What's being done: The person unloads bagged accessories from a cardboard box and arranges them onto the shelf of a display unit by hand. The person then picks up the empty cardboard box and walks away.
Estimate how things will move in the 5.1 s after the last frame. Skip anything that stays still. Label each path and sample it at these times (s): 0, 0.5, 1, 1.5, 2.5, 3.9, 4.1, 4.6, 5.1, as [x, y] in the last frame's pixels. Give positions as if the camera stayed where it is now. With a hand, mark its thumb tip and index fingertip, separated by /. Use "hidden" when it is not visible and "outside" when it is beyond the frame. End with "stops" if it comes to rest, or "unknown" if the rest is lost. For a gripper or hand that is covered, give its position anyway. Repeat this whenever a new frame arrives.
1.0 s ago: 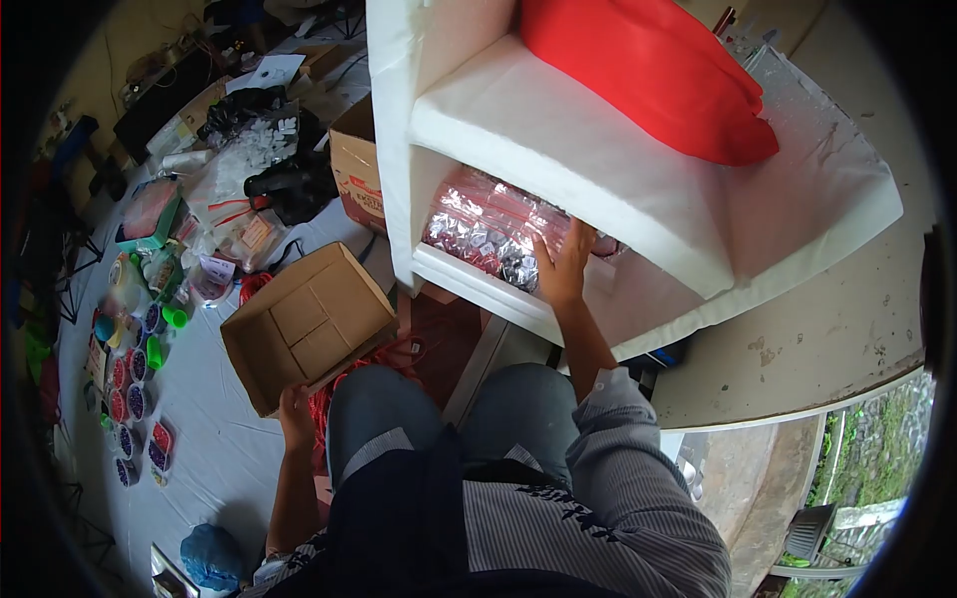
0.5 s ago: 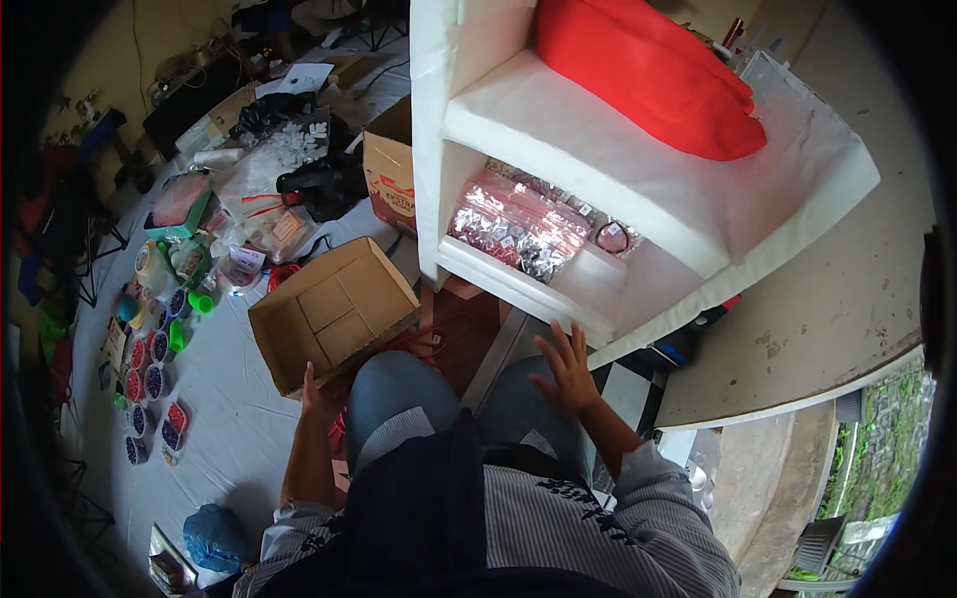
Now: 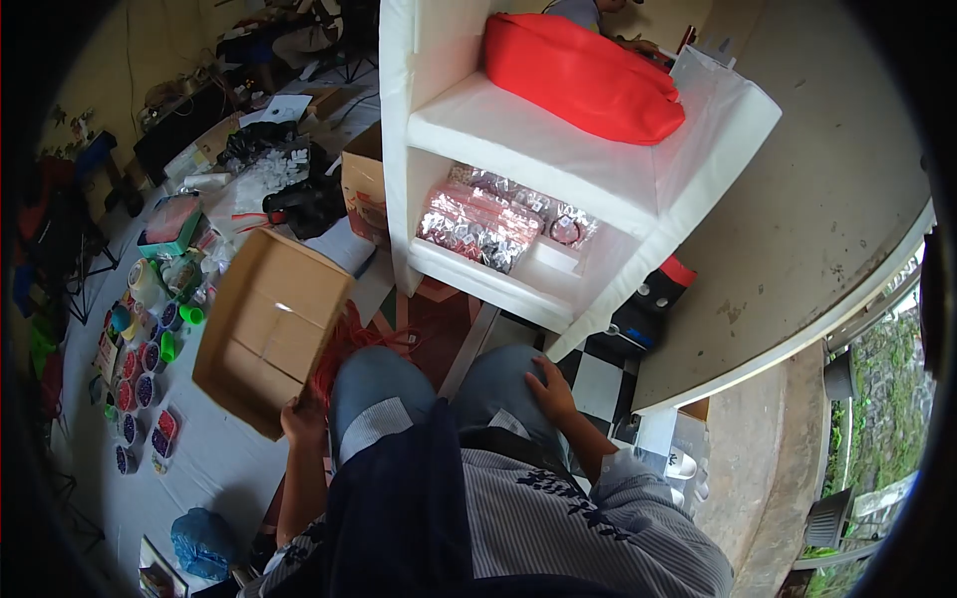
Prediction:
shallow brown cardboard box: [271, 332] [244, 405] [236, 412] [221, 364] [187, 309] [215, 374] [210, 388] [209, 450] [206, 422]
left hand: [293, 397]/[303, 382] [277, 444]/[278, 430] [265, 448]/[267, 437] [258, 417]/[260, 397] [217, 339]/[226, 336] [263, 444]/[273, 423] [271, 466]/[283, 444] [319, 540]/[317, 536] [288, 544]/[285, 538]
right hand: [529, 377]/[537, 361] [504, 359]/[514, 341] [515, 197]/[526, 190] [458, 269]/[457, 252] [536, 314]/[531, 307] [489, 436]/[484, 434] [465, 438]/[460, 437] [461, 436]/[458, 437] [441, 444]/[441, 448]

